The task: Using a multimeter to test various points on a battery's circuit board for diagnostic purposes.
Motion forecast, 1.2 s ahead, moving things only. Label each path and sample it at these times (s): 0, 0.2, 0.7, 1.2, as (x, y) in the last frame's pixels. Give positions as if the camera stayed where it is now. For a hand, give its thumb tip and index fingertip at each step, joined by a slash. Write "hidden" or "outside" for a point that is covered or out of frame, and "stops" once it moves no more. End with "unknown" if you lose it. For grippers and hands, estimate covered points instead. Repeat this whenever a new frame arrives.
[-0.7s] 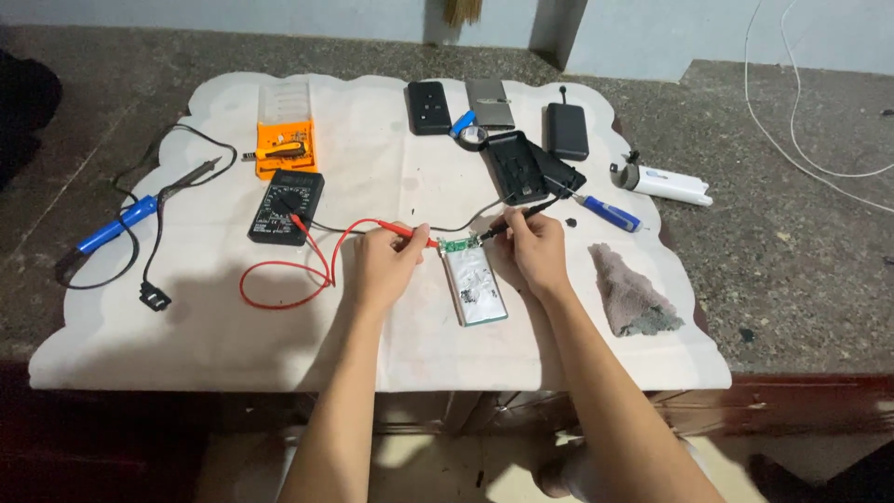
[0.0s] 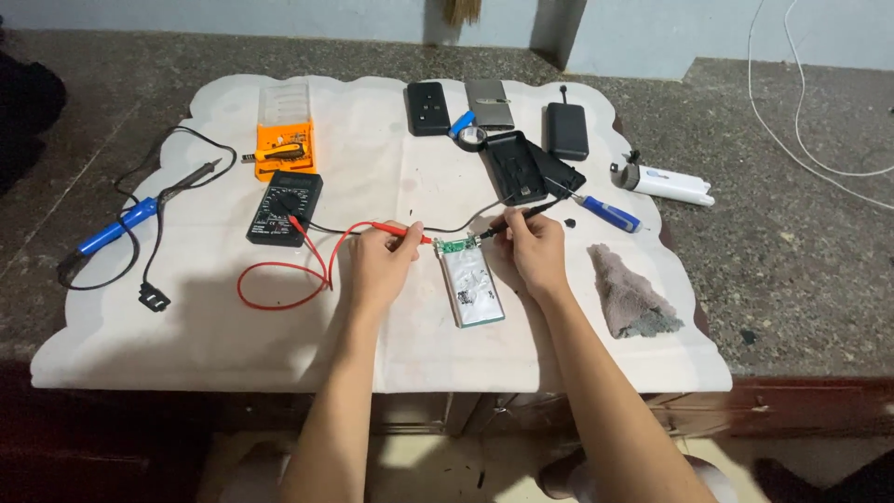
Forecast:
black multimeter probe: (506, 224) (506, 222) (508, 225) (528, 245)
right hand: (508, 214)/(493, 226) (511, 214)/(496, 223) (516, 213)/(512, 204) (548, 222)/(588, 215)

